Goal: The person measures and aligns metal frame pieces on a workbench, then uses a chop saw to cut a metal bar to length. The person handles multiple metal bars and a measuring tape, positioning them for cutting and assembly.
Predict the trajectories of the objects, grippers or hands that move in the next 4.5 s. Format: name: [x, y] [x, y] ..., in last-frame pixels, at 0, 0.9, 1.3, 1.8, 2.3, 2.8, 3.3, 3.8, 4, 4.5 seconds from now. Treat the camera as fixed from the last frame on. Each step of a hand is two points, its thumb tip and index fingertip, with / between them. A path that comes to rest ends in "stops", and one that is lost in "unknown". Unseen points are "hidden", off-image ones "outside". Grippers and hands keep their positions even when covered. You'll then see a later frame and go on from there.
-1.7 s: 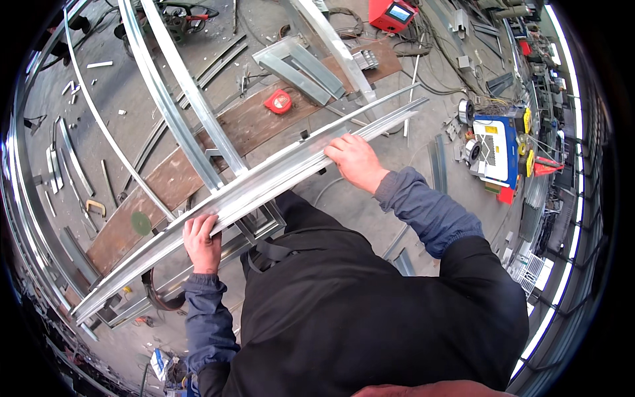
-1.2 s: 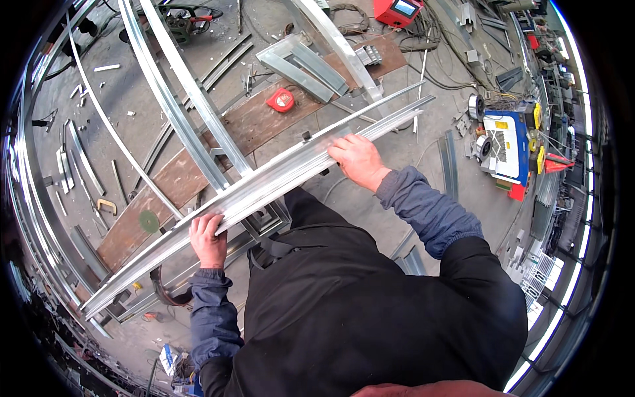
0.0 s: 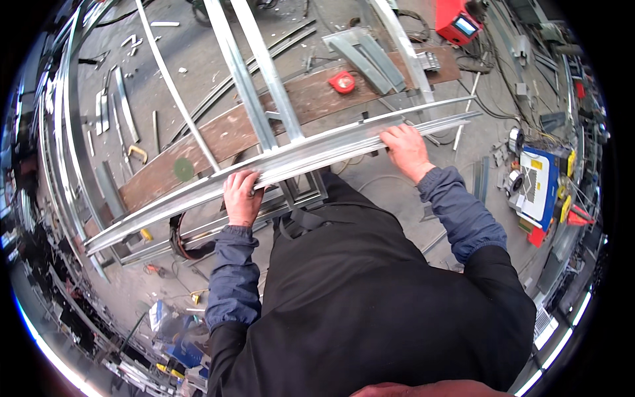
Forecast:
long galvanized metal channel: [273, 167] [226, 183] [219, 185] [215, 187] [213, 186] [202, 192] [181, 202] stops
flat metal strip: [367, 145] [352, 151] [344, 151] [344, 149] [353, 149] [356, 148] [363, 147] stops
left hand: [264, 188]/[258, 174] [266, 212]/[259, 202] [263, 216]/[254, 207] [224, 195]/[214, 177] [226, 199]/[216, 180] [214, 207]/[202, 188] [160, 226]/[150, 221] [162, 222]/[154, 215] stops
right hand: [390, 145]/[385, 138] [359, 160]/[350, 148] [344, 159]/[336, 146] [346, 161]/[329, 146] [354, 159]/[337, 148] [361, 158]/[344, 148] [367, 155]/[351, 146] stops

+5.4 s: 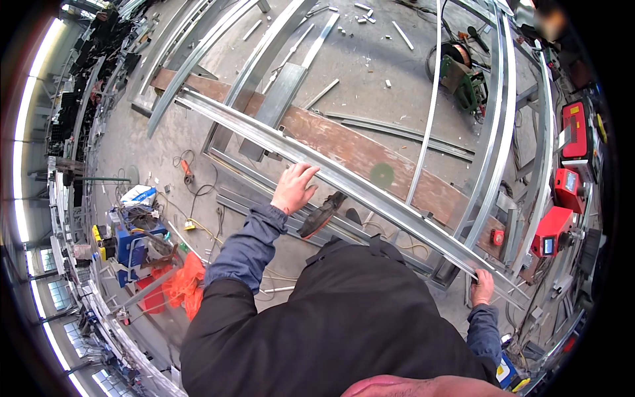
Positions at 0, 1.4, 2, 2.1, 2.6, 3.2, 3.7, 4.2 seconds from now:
long galvanized metal channel: [365, 193] [400, 212] stops
flat metal strip: [480, 277] [490, 280] [447, 231] [414, 231] [245, 282] [182, 287] [176, 281] [143, 219]
left hand: [315, 187]/[317, 168] [359, 259]/[359, 248] [437, 272]/[430, 239] [438, 265]/[424, 236] [195, 278]/[201, 255] [193, 295]/[171, 279] [190, 294]/[171, 274] [157, 235]/[146, 227]
right hand: [475, 283]/[477, 271] [487, 285]/[490, 281] [460, 275]/[462, 270] [432, 269]/[438, 267] [383, 294]/[385, 272] [248, 294]/[246, 280] [170, 267]/[180, 269] [132, 201]/[140, 204]

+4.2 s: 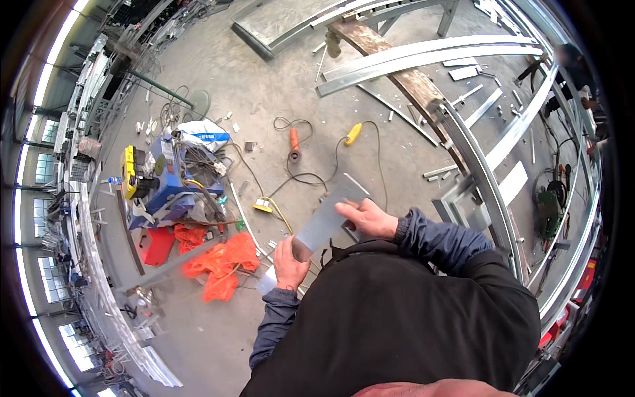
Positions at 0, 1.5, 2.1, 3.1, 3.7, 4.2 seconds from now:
flat metal strip: [313, 233] [212, 9] [192, 16] [144, 59] [127, 86] hidden
left hand: [307, 255]/[292, 235] [214, 26]/[211, 15] [191, 19]/[194, 12] [142, 61]/[142, 63] [127, 84]/[126, 90] [121, 89]/[121, 94]
right hand: [334, 210]/[333, 216] outside [235, 26]/[240, 30] [167, 28]/[169, 29] [151, 47]/[154, 46] [114, 58]/[115, 58]

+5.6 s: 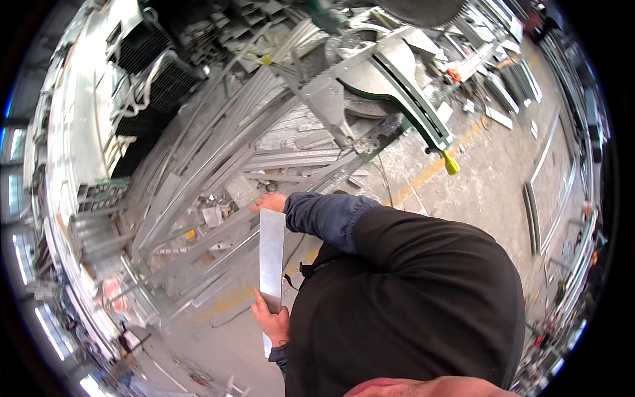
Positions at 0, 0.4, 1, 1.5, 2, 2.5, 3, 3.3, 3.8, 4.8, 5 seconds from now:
flat metal strip: [271, 278] [282, 203] [316, 108] [310, 102] [318, 95] [317, 97] [317, 97] [312, 94] [323, 95] [315, 101] [318, 102]
green and black chop saw head: [402, 6] [402, 6] [402, 6] [402, 6] [402, 6] [402, 6] [402, 6] [402, 6] outside [414, 36] [422, 36]
left hand: [279, 308]/[255, 289] [278, 229]/[259, 196] [323, 125]/[296, 107] [316, 119]/[291, 107] [317, 119]/[300, 105] [316, 116]/[288, 107] [319, 115]/[292, 103] [316, 115]/[290, 103] [324, 112]/[301, 101] [325, 116]/[291, 110] [328, 114]/[293, 110]
right hand: [264, 218]/[252, 210] [299, 218]/[287, 206] [393, 196]/[389, 177] [372, 152]/[367, 131] [340, 107]/[343, 82] [344, 105]/[343, 82] [363, 121]/[357, 103] unknown

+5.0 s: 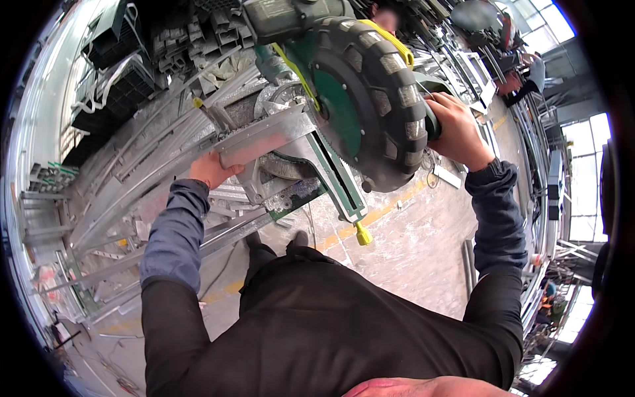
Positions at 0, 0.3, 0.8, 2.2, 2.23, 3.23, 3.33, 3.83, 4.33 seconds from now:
green and black chop saw head: [359, 99] [357, 93] [355, 94] [347, 101] [349, 99] [342, 95] [341, 95] [347, 93] [347, 94]
right hand: [420, 131]/[419, 109] [414, 123]/[414, 100] [410, 122]/[412, 101] [403, 130]/[407, 116] [402, 130]/[407, 115] [398, 128]/[397, 109] stops

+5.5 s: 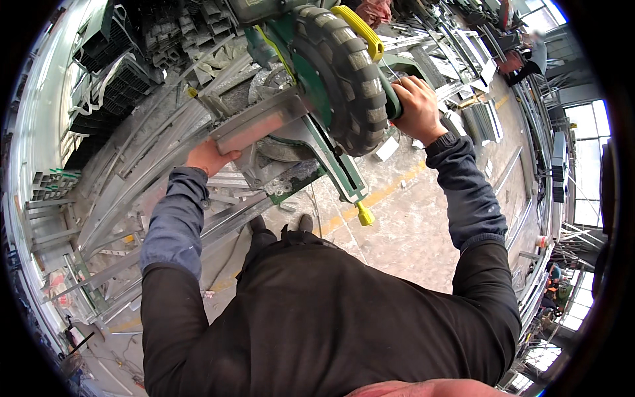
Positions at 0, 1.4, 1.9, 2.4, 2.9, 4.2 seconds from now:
flat metal strip: [234, 142] [235, 141] [235, 141] [235, 141] [234, 140] [221, 152]
green and black chop saw head: [335, 79] [336, 81] [335, 81] [334, 83] [349, 79] [341, 38]
right hand: [393, 109]/[388, 88] [392, 110]/[388, 90] [389, 108]/[387, 90] [388, 110]/[385, 92] [400, 77]/[401, 58] [390, 26]/[385, 12]

